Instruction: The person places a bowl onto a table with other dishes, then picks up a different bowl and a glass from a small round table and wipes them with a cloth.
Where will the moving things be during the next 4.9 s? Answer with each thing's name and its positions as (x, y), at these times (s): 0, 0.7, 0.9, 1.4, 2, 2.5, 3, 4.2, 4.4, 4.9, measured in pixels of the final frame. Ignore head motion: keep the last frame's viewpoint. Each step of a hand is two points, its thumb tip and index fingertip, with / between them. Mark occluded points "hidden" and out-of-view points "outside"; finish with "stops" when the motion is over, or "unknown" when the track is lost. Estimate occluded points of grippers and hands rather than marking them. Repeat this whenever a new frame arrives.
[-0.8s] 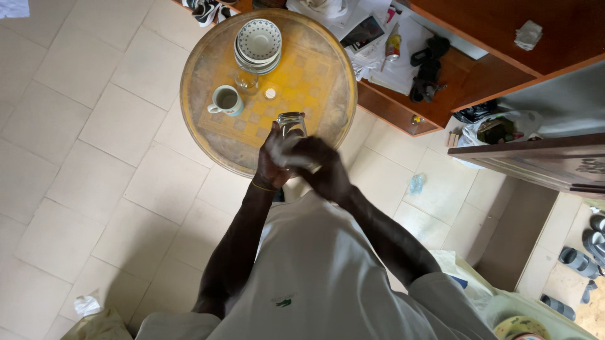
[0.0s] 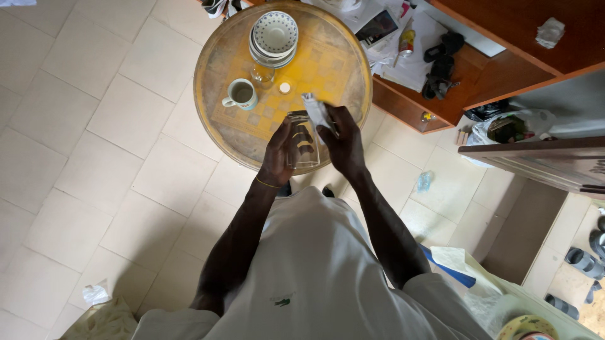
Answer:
clear drinking glass: (302, 140) (296, 137) (298, 139) (323, 147) (394, 218) (454, 239) (468, 240) outside outside outside
small white wiping cloth: (318, 113) (292, 131) (288, 195) (315, 167) (429, 219) (468, 298) (442, 280) outside outside outside
left hand: (281, 120)/(301, 117) (274, 120)/(294, 121) (277, 115)/(303, 117) (302, 140)/(316, 137) (389, 196)/(407, 200) (453, 217)/(473, 235) (464, 217)/(475, 224) outside outside outside
right hand: (319, 130)/(322, 105) (312, 145)/(303, 134) (310, 191)/(299, 188) (334, 176)/(329, 170) (434, 226)/(440, 221) (492, 290)/(473, 291) (445, 262)/(472, 251) outside outside outside

